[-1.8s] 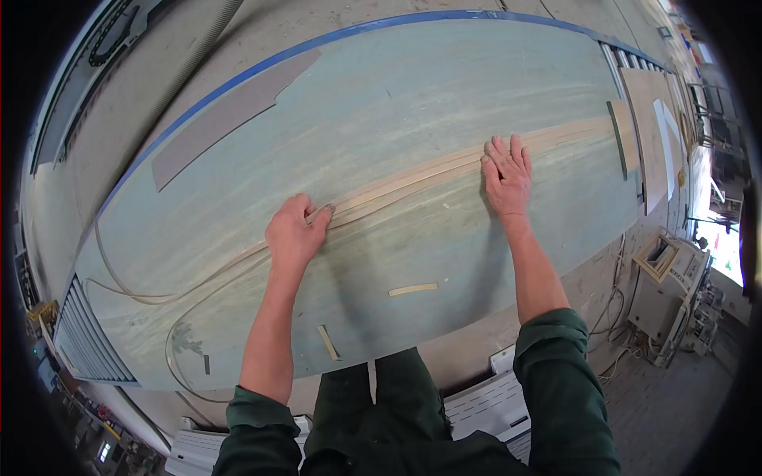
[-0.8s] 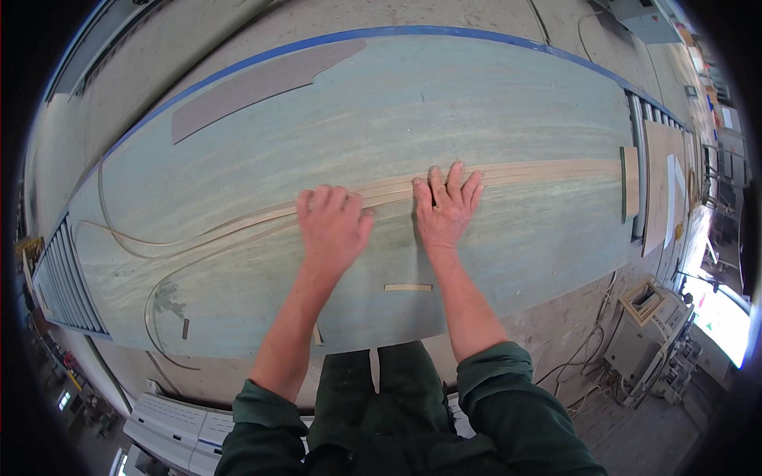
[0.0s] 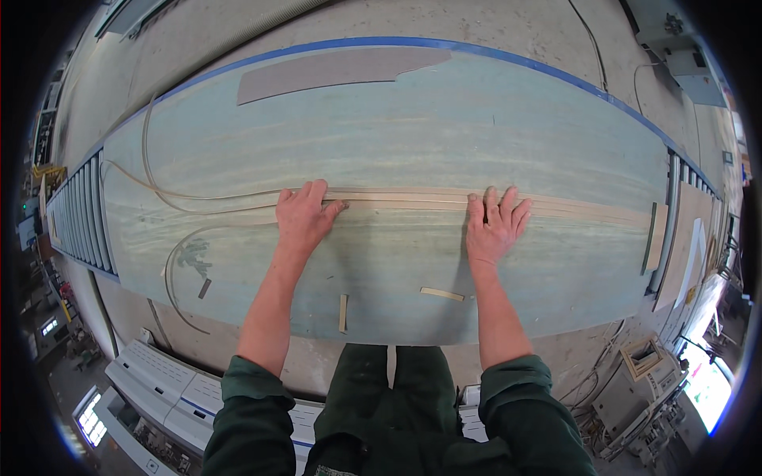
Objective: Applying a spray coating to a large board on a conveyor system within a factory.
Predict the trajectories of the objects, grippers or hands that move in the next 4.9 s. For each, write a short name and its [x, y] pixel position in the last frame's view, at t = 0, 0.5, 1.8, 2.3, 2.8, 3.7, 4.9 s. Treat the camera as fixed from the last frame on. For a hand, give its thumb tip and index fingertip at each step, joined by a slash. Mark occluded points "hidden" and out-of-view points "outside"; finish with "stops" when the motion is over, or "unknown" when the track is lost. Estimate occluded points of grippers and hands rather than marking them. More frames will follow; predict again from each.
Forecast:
bundle of long wood-colored edge banding strips: [393, 199] [367, 197] [332, 198] [345, 198] [345, 199] [346, 197] [314, 204]
left hand: [344, 204]/[323, 199] [337, 208]/[340, 204] [227, 219]/[218, 204] [190, 211]/[178, 216] [185, 216]/[169, 224] [216, 198]/[201, 205] [266, 211]/[261, 193]
right hand: [475, 199]/[491, 190] [480, 204]/[492, 193] [400, 205]/[414, 191] [378, 198]/[391, 188] [375, 198]/[390, 188] [378, 199]/[393, 188] [285, 204]/[295, 188]

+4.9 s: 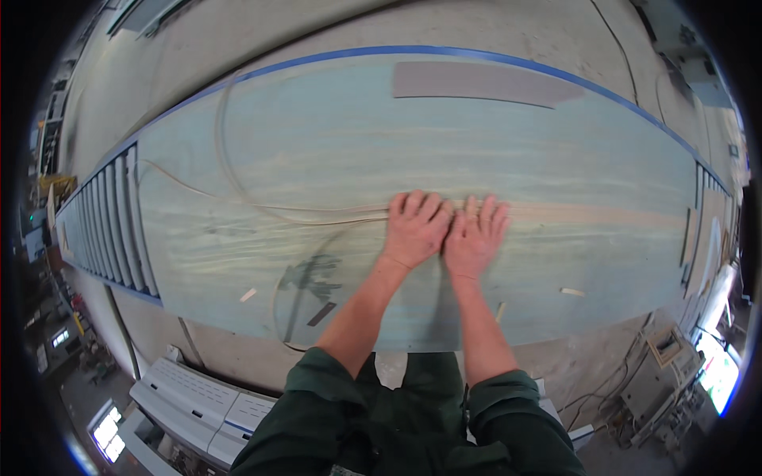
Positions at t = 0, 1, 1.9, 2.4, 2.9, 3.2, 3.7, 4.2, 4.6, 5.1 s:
bundle of long wood-colored edge banding strips: [506, 214] [469, 211] [465, 210] [456, 212] stops
left hand: [443, 220]/[446, 200] [174, 244]/[170, 201] [364, 266]/[343, 265] [348, 232]/[324, 240] [346, 232]/[325, 235] [346, 224]/[329, 214] [348, 223]/[341, 209] [344, 212]/[341, 204] [334, 212]/[338, 204] [320, 209]/[327, 205]
right hand: [458, 212]/[470, 196] [468, 206]/[487, 193] stops

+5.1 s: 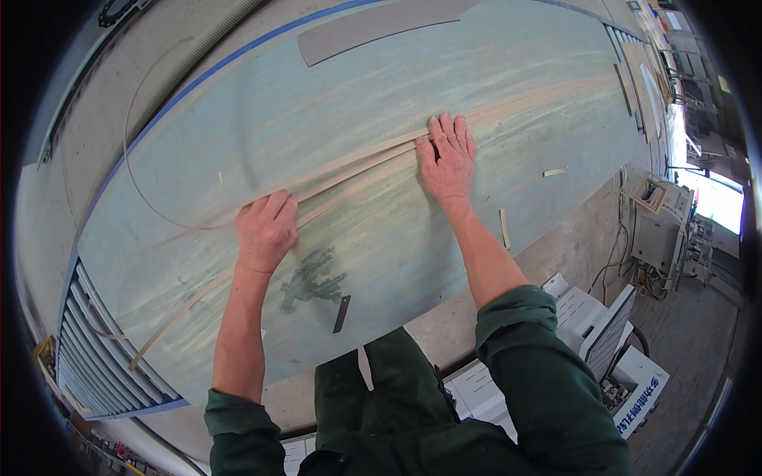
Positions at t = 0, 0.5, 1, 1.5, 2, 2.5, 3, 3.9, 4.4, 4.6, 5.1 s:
bundle of long wood-colored edge banding strips: [414, 143] [411, 147] [410, 147] [388, 160] [418, 140] [422, 144] [340, 186] [304, 207] [302, 210] [301, 211] [278, 224]
left hand: [288, 207]/[293, 198] [297, 240]/[293, 222] [330, 208]/[326, 181] [320, 213]/[317, 192] [302, 211]/[291, 209] [299, 198]/[277, 214] [249, 232]/[231, 248] [198, 274]/[184, 295] [199, 271]/[186, 292] [194, 276]/[182, 295] [168, 303]/[156, 319]
right hand: [421, 140]/[433, 117] [420, 143]/[426, 124] [420, 144]/[423, 126] [394, 159]/[400, 134] [373, 167]/[382, 144] [373, 165]/[381, 140] [354, 171]/[367, 148] [327, 194]/[330, 174] [328, 192]/[332, 175] [328, 192]/[334, 174] [328, 193]/[344, 168]

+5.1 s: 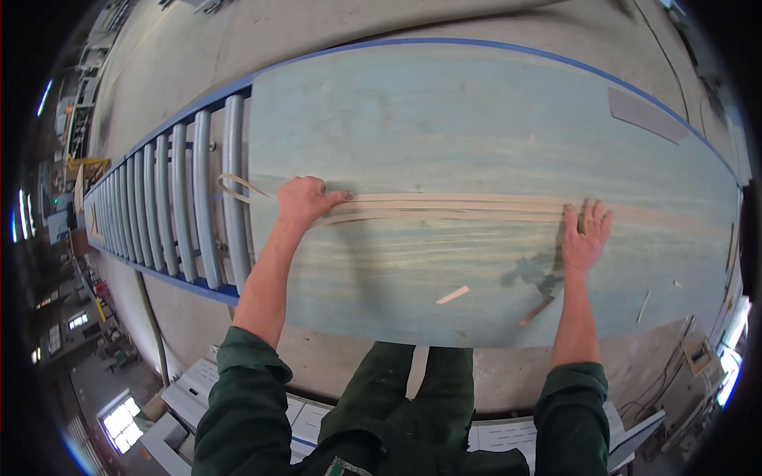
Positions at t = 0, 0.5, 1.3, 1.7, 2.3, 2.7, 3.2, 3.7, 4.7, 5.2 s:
bundle of long wood-colored edge banding strips: [548, 208] [531, 209] [539, 211] [558, 214] [562, 214] [558, 213] [558, 212] [584, 213] [553, 212] [557, 211]
left hand: [349, 200]/[316, 207] [263, 215]/[238, 226] [196, 225]/[190, 236] [277, 179]/[276, 167] [404, 208]/[374, 216] [410, 207]/[380, 214] [410, 211]/[382, 214] [410, 210]/[384, 210] [365, 205]/[360, 200] [364, 193]/[356, 195]
right hand: [570, 210]/[590, 200] [572, 208]/[593, 200] [570, 209]/[592, 200] [564, 207]/[587, 201] [565, 206]/[582, 200] [565, 206]/[581, 200] [567, 207]/[584, 200] [466, 223]/[487, 199] [442, 226]/[459, 198] [443, 226]/[463, 198]

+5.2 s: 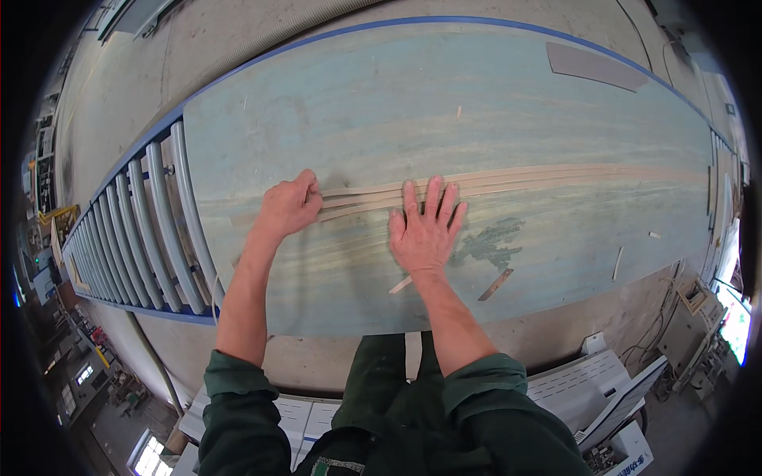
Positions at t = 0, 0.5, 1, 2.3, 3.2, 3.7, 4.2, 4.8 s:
bundle of long wood-colored edge banding strips: [512, 180] [511, 178] [511, 180] [603, 174] [612, 176] [596, 171] [588, 167] [590, 167]
brown and white panel offcut with pointed end: [598, 67] [598, 67] [598, 67] [598, 67] [598, 67] [611, 72] [620, 72] [650, 87]
left hand: [312, 196]/[304, 200] [314, 194]/[297, 202] [315, 203]/[297, 207] [503, 95]/[496, 70] [525, 60]/[530, 40] [544, 65]/[554, 54] [561, 60]/[562, 59] [611, 46]/[612, 46]
right hand: [396, 214]/[411, 182] [397, 213]/[412, 181] [398, 212]/[413, 181] [385, 211]/[401, 182] [383, 227]/[414, 182] [386, 229]/[398, 215] [370, 221]/[383, 202] [376, 216]/[392, 187]

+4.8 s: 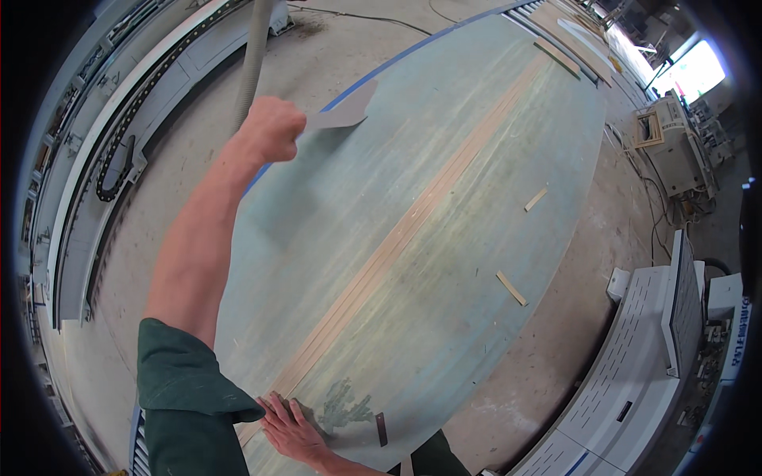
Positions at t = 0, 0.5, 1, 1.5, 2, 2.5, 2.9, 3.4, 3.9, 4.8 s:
bundle of long wood-colored edge banding strips: [391, 248] [383, 259] [327, 330] [343, 318] [343, 318] [343, 318] [343, 318] hidden hidden hidden
brown and white panel offcut with pointed end: [337, 115] [142, 167] [248, 430] [244, 442] outside hidden hidden hidden hidden hidden
left hand: [278, 138]/[279, 136] [120, 184]/[117, 174] [281, 460]/[269, 456] outside/[281, 475] outside unknown
right hand: [266, 431]/[259, 408] [276, 424]/[266, 401] [278, 418]/[266, 396] [336, 424]/[325, 402] [525, 450]/[525, 446] [578, 423]/[573, 423] [574, 413]/[566, 415] [588, 353]/[578, 357] [601, 302]/[589, 307] [664, 227]/[657, 233]

